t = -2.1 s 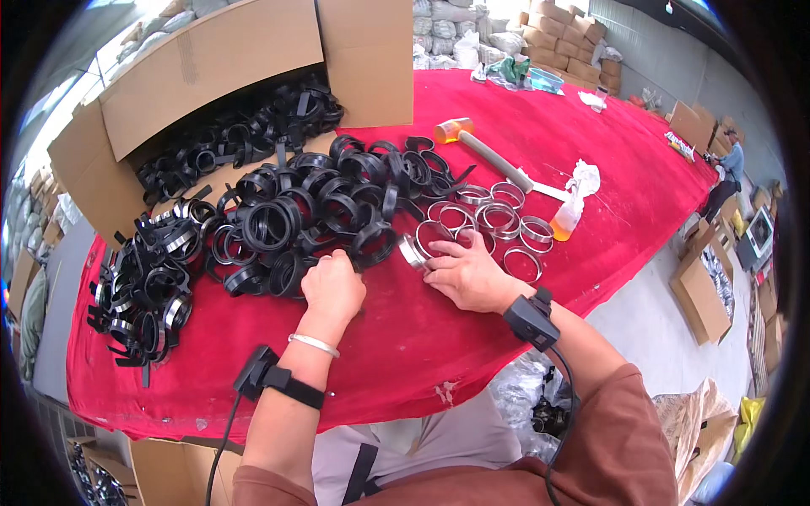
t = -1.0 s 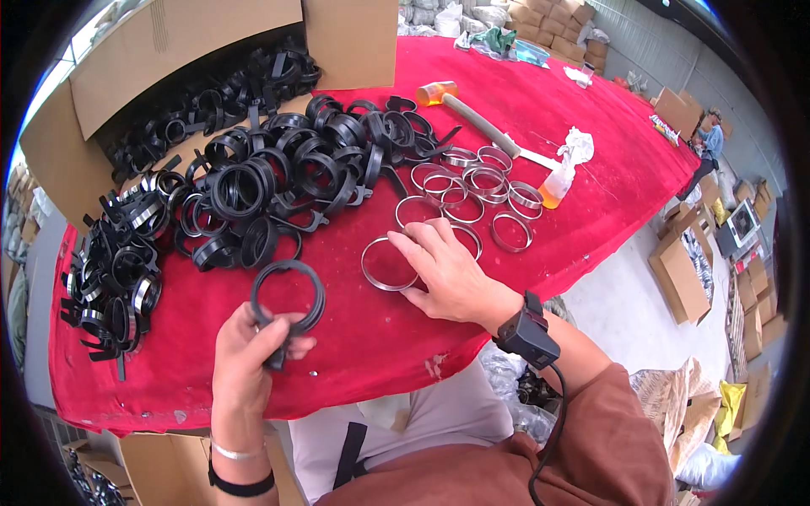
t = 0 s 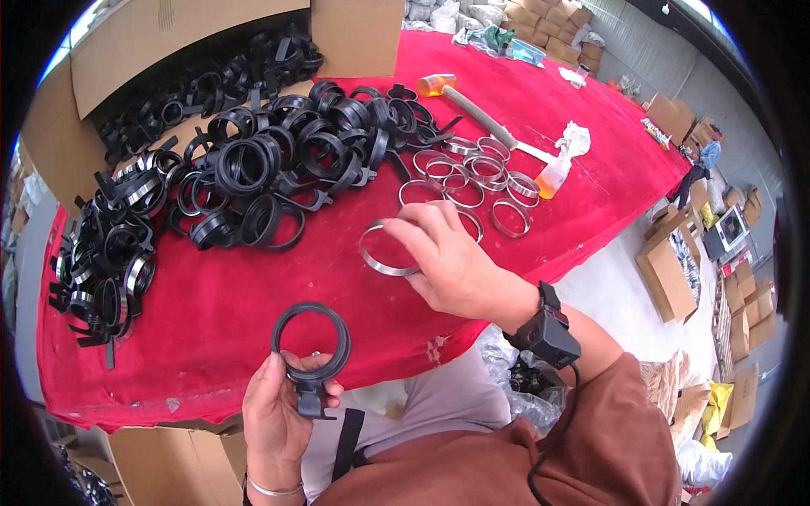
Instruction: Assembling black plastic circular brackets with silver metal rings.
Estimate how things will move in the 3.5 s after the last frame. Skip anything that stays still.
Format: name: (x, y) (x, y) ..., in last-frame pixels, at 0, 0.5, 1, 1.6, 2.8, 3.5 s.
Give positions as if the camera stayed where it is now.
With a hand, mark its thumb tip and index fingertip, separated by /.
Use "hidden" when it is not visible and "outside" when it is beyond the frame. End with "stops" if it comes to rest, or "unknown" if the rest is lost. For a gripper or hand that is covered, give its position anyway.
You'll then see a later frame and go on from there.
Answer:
black plastic bracket: (310, 343) (312, 347) (313, 348) (313, 345) (194, 277) hidden
silver metal ring: (391, 248) (384, 274) (370, 274) (325, 344) (197, 274) hidden
black plastic bracket: (281, 225) (281, 225) (281, 225) (281, 225) (281, 225) (314, 243)
left hand: (261, 354)/(293, 361) (263, 357)/(300, 359) (265, 354)/(299, 332) (271, 356)/(280, 320) (198, 305)/(180, 292) (253, 278)/(235, 237)
right hand: (417, 267)/(392, 226) (419, 276)/(365, 253) (398, 288)/(364, 243) (349, 378)/(303, 308) (267, 257)/(259, 226) (303, 229)/(296, 218)

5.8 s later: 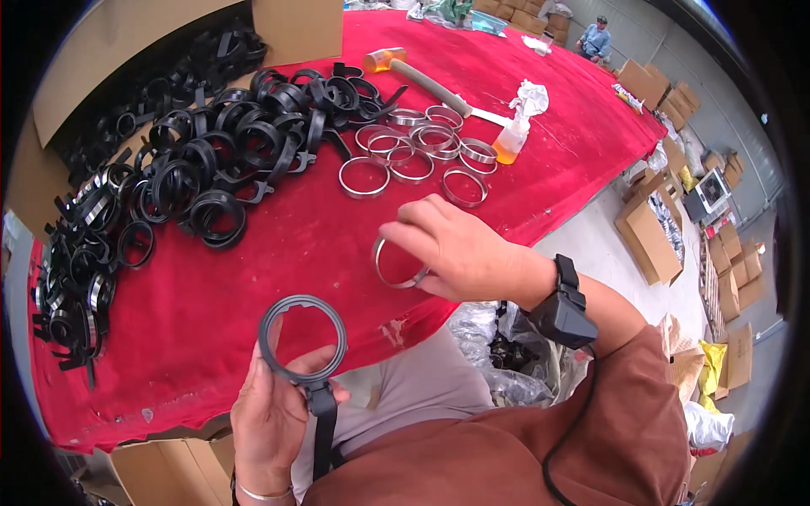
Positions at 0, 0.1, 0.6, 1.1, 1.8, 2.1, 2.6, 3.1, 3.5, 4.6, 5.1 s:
black plastic bracket: (302, 339) (312, 326) (301, 328) (282, 355) hidden hidden hidden hidden hidden hidden hidden
silver metal ring: (401, 258) (394, 257) (299, 333) (272, 360) hidden hidden hidden hidden hidden hidden hidden
black plastic bracket: (219, 218) (219, 218) (219, 218) (219, 218) (216, 215) (254, 276) (284, 315) (255, 328) (265, 326) (289, 339) (296, 340)
silver metal ring: (364, 176) (364, 176) (364, 176) (364, 176) (364, 176) (364, 176) (363, 175) (351, 223) (357, 222) (372, 249) (374, 252)
left hand: (250, 354)/(279, 314) (268, 343)/(291, 307) (269, 341)/(286, 302) (281, 369)/(277, 343) (57, 225)/(35, 210) (249, 298)/(235, 294) (291, 347)/(284, 339) (214, 347)/(246, 318) (218, 345)/(256, 315) (230, 351)/(274, 323) (239, 353)/(278, 323)
right hand: (423, 270)/(389, 239) (411, 293)/(383, 216) (344, 363)/(280, 292) (275, 332)/(259, 285) (227, 198)/(240, 181) (256, 269)/(257, 242) (342, 190)/(384, 163) (366, 255)/(357, 194) (361, 263)/(375, 186) (362, 276)/(383, 233) (403, 266)/(346, 238)

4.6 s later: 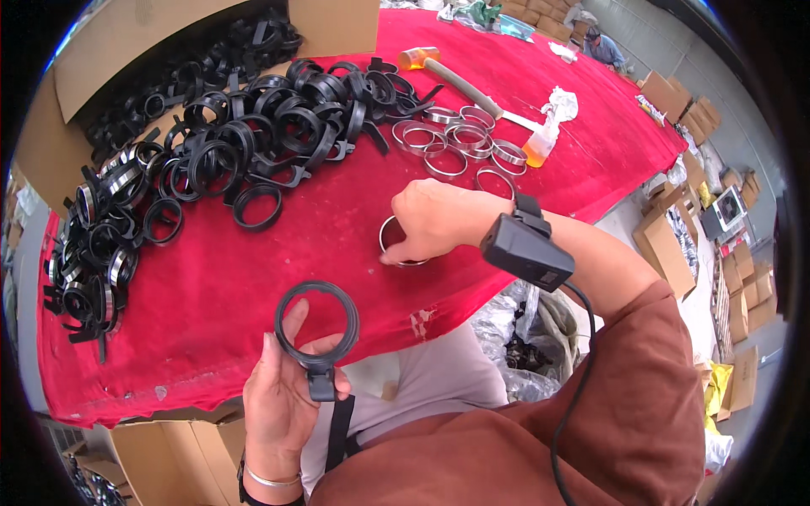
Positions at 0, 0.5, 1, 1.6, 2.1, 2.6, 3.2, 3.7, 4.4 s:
black plastic bracket: (316, 324) (323, 326) (320, 314) (326, 307) (322, 329) (74, 181) (89, 210) stops
silver metal ring: (404, 240) (405, 243) (397, 258) (330, 306) (324, 326) (75, 178) (89, 210) stops
black plastic bracket: hidden hidden hidden hidden hidden hidden (279, 124) (334, 150) (314, 201)
left hand: (257, 333)/(303, 307) (266, 335)/(307, 308) (272, 329)/(296, 294) (288, 312)/(306, 277) (305, 354)/(301, 312) (69, 197)/(56, 191) (241, 230)/(205, 186) (354, 232)/(331, 186) (324, 239)/(321, 211)
right hand: (393, 266)/(414, 226) (432, 259)/(379, 228) (427, 270)/(384, 226) (365, 332)/(306, 272) (291, 248)/(316, 288) (228, 210)/(242, 194) (289, 103)/(290, 122) (332, 113)/(337, 141) (386, 206)/(414, 177)

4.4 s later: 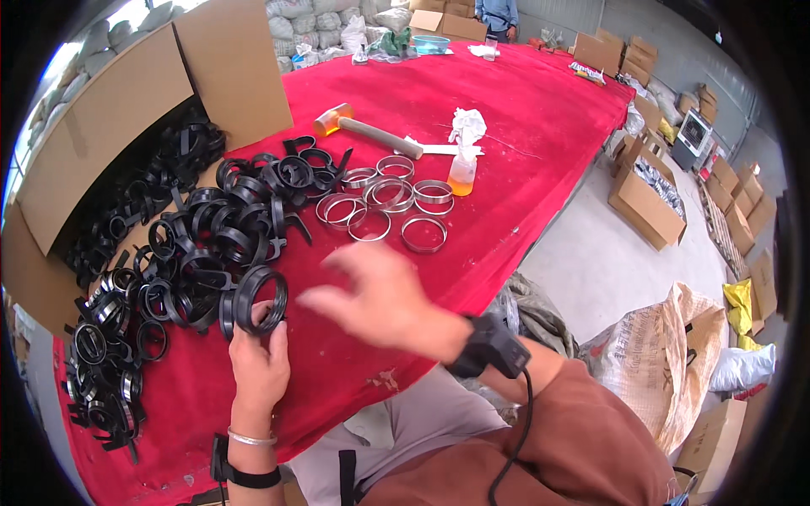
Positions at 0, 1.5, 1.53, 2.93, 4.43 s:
black plastic bracket: (261, 301) (326, 380) (327, 380) (320, 375) hidden
silver metal ring: (424, 234) (415, 297) (416, 297) (326, 375) hidden
left hand: (279, 331)/(269, 307) (281, 390)/(315, 371) (283, 390)/(316, 370) (301, 388)/(304, 353) (260, 378)/(256, 365)
right hand: (312, 297)/(332, 260) (444, 321)/(410, 269) (443, 321)/(407, 270) (351, 402)/(303, 347) (332, 281)/(348, 251)

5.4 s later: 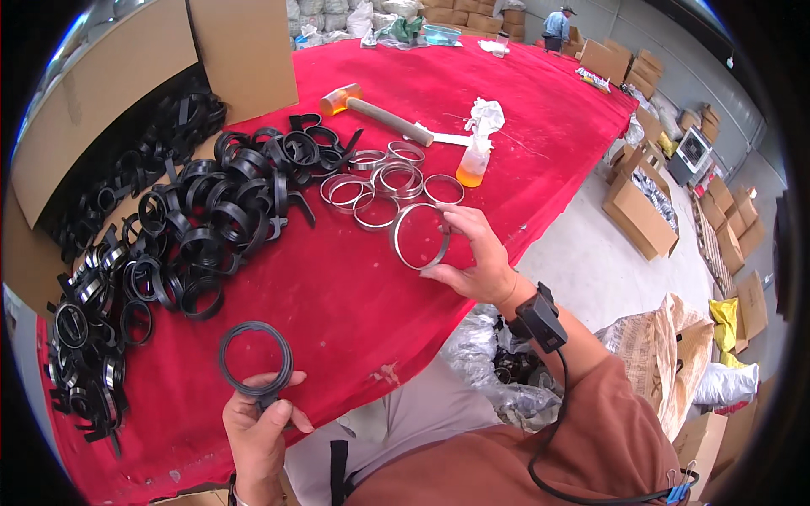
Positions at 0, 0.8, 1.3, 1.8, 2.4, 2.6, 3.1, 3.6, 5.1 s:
black plastic bracket: (256, 358) (287, 375) (285, 372) (307, 365) (294, 375) (296, 389) (148, 317) hidden hidden
silver metal ring: (420, 235) (397, 282) (387, 286) (338, 345) (294, 378) (297, 388) (147, 317) hidden hidden
black plastic bracket: (201, 297) (201, 297) (201, 297) (201, 297) (201, 297) (201, 297) (201, 297) (211, 284) (248, 374)
left hand: (281, 400)/(275, 374) (259, 399)/(281, 367) (251, 396)/(257, 356) (274, 390)/(272, 347) (284, 396)/(271, 352) (295, 403)/(291, 378) (138, 344)/(149, 343) (186, 337)/(162, 299) (229, 398)/(252, 394)
right hand: (425, 273)/(443, 216) (432, 302)/(393, 247) (419, 292)/(372, 274) (375, 370)/(322, 306) (333, 398)/(269, 347) (285, 378)/(273, 343) (219, 317)/(232, 311) (227, 276)/(224, 273) (393, 299)/(344, 268)

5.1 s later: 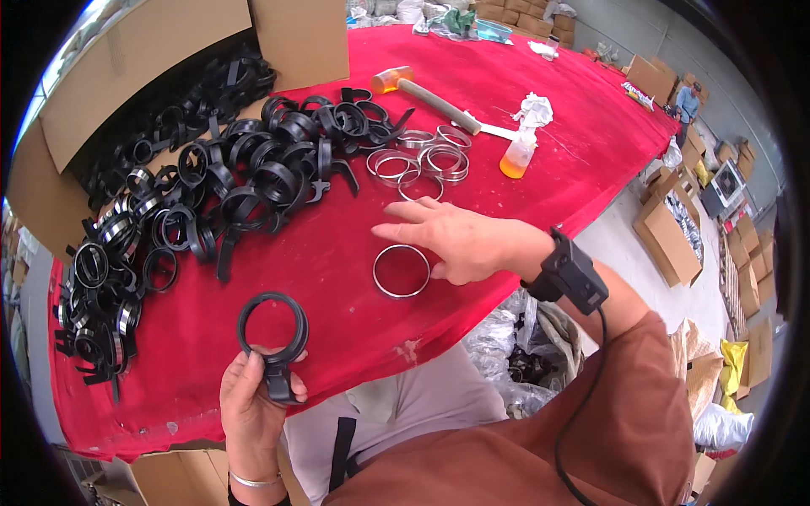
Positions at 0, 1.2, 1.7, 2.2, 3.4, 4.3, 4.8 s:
black plastic bracket: (272, 328) (292, 340) (315, 336) (304, 343) hidden hidden hidden
silver metal ring: (401, 271) (398, 272) (364, 296) (311, 342) hidden hidden hidden
black plastic bracket: (243, 205) (243, 205) (243, 205) (243, 205) (215, 202) (289, 351) (292, 349)
silver metal ring: (420, 187) (420, 187) (420, 187) (420, 187) (420, 187) (422, 196) (423, 221)
left hand: (247, 350)/(272, 349) (254, 360)/(269, 320) (282, 349)/(299, 318) (283, 350)/(294, 315) (165, 235)/(149, 208) (289, 384)/(284, 373) (286, 386)/(288, 375)
right hand: (428, 274)/(383, 237) (424, 286)/(381, 258) (387, 324)/(346, 259) (345, 365)/(284, 318) (210, 189)/(217, 179) (414, 216)/(435, 167) (422, 253)/(429, 190)

